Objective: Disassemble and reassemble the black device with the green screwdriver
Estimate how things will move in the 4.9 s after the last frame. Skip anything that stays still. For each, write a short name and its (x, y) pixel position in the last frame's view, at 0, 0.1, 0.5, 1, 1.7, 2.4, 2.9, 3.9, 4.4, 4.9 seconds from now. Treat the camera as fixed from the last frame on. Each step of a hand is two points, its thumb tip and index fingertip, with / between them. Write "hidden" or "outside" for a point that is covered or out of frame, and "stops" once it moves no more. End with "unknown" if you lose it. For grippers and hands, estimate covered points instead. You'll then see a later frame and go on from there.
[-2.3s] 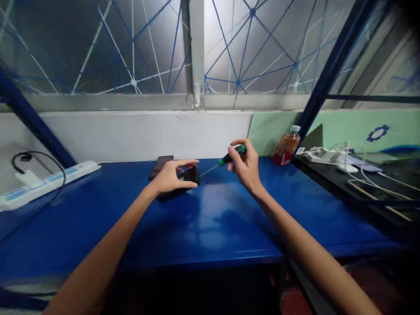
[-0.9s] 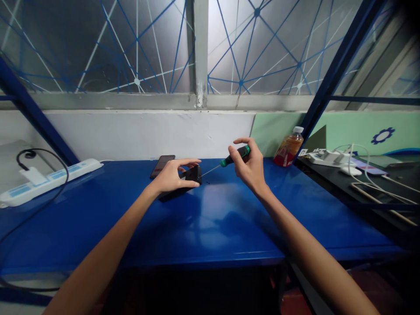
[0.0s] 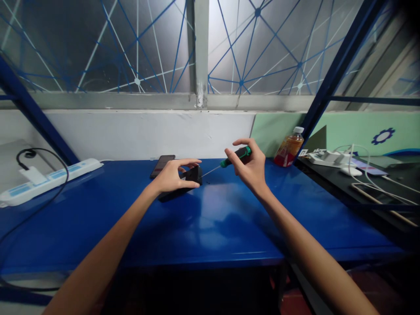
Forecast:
green and black screwdriver: (228, 161) (227, 160) (227, 160) (227, 160) (228, 162) (227, 160) (227, 162) (224, 166) (219, 170) (220, 170)
left hand: (198, 184)/(202, 163) (198, 184)/(202, 163) (199, 184)/(203, 163) (199, 185)/(203, 163) (199, 184)/(203, 163) (199, 184)/(202, 163) (199, 184)/(202, 162) (200, 198)/(205, 177) (202, 197)/(206, 179) (202, 197)/(205, 181)
right hand: (228, 151)/(234, 146) (231, 151)/(234, 144) (232, 149)/(234, 142) (235, 148)/(235, 142) (230, 150)/(234, 146) (234, 150)/(234, 144) (234, 151)/(235, 142) (222, 160)/(223, 154) (218, 165)/(218, 159) (219, 164)/(219, 159)

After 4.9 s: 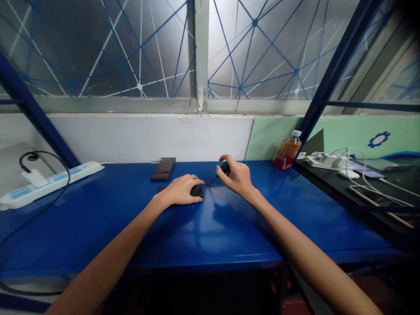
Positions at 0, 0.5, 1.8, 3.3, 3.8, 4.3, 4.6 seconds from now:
black device with yellow ports: (181, 192) (182, 191) (184, 201) (184, 194) stops
left hand: (202, 200)/(205, 184) (198, 199)/(203, 184) (198, 179)/(195, 183) (207, 184)/(205, 185) (207, 184)/(208, 186) stops
right hand: (219, 166)/(219, 162) (220, 165)/(221, 160) (223, 163)/(225, 159) (225, 159)/(227, 158) stops

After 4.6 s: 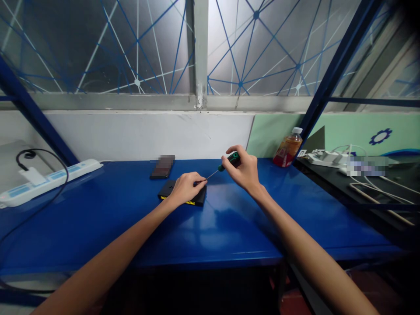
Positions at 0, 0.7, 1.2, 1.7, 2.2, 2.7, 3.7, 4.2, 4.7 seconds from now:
green and black screwdriver: (223, 166) (223, 166) (227, 163) (230, 159) stops
black device with yellow ports: (183, 192) (183, 192) (186, 193) (184, 183) stops
left hand: (206, 181)/(208, 183) (207, 182)/(210, 177) (202, 209)/(210, 180) (200, 188)/(203, 163) stops
right hand: (225, 157)/(227, 156) (224, 158)/(226, 156) (230, 154)/(232, 153) (235, 149)/(238, 149) (233, 150)/(236, 150) (232, 152)/(236, 143) (233, 147)/(237, 146) (232, 148)/(236, 148) (232, 148)/(235, 151)

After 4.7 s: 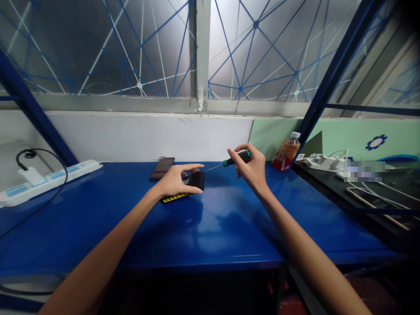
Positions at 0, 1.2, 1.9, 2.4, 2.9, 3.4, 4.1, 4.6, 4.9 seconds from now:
right hand: (231, 151)/(235, 154) (234, 150)/(236, 145) (233, 153)/(238, 142) (230, 151)/(236, 147) (231, 151)/(235, 147) (230, 152)/(237, 145) (234, 156)/(237, 145) (234, 155)/(238, 144) (231, 153)/(238, 149)

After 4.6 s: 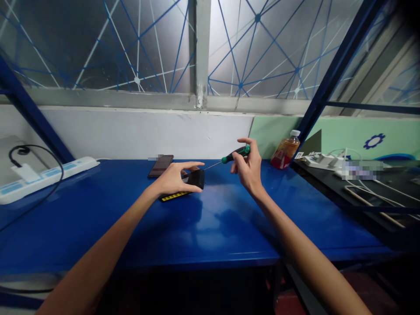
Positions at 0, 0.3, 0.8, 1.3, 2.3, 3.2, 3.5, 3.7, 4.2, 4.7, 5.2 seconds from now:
green and black screwdriver: (228, 158) (228, 160) (229, 160) (228, 159) (227, 159) (220, 170) (220, 170) (220, 170) (221, 165) stops
left hand: (201, 191)/(205, 165) (201, 190)/(204, 164) (201, 190)/(205, 164) (201, 191)/(205, 164) (200, 190)/(204, 163) (200, 200)/(204, 175) (201, 198)/(205, 176) (202, 199)/(205, 177) (201, 184)/(203, 177) (201, 181)/(202, 183) (201, 181)/(202, 181)
right hand: (233, 153)/(238, 142) (231, 151)/(237, 146) (233, 149)/(237, 147) (230, 149)/(238, 144) (229, 149)/(234, 150) (219, 161)/(223, 163) (219, 161)/(223, 163) (218, 162)/(222, 163) (223, 156)/(228, 160) stops

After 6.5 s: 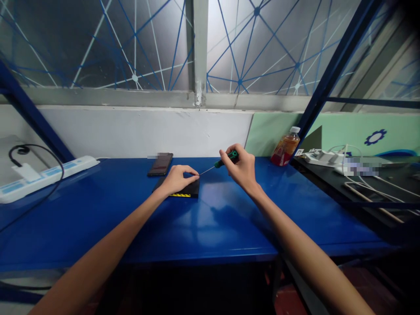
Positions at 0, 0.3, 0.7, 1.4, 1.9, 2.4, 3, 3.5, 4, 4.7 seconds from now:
black device with yellow ports: (177, 187) (177, 187) (177, 187) (177, 187) (179, 188) (178, 180) stops
left hand: (198, 176)/(200, 177) (198, 176)/(199, 177) (197, 176)/(199, 177) (197, 176)/(199, 176) (198, 202)/(206, 171) (197, 182)/(199, 157) (197, 180)/(199, 157) stops
right hand: (222, 152)/(227, 158) (221, 152)/(226, 158) (222, 152)/(227, 157) (221, 152)/(225, 158) (222, 154)/(226, 159) (232, 146)/(235, 153) (228, 147)/(232, 153) (227, 148)/(232, 144) (228, 148)/(232, 145) (231, 145)/(232, 145)

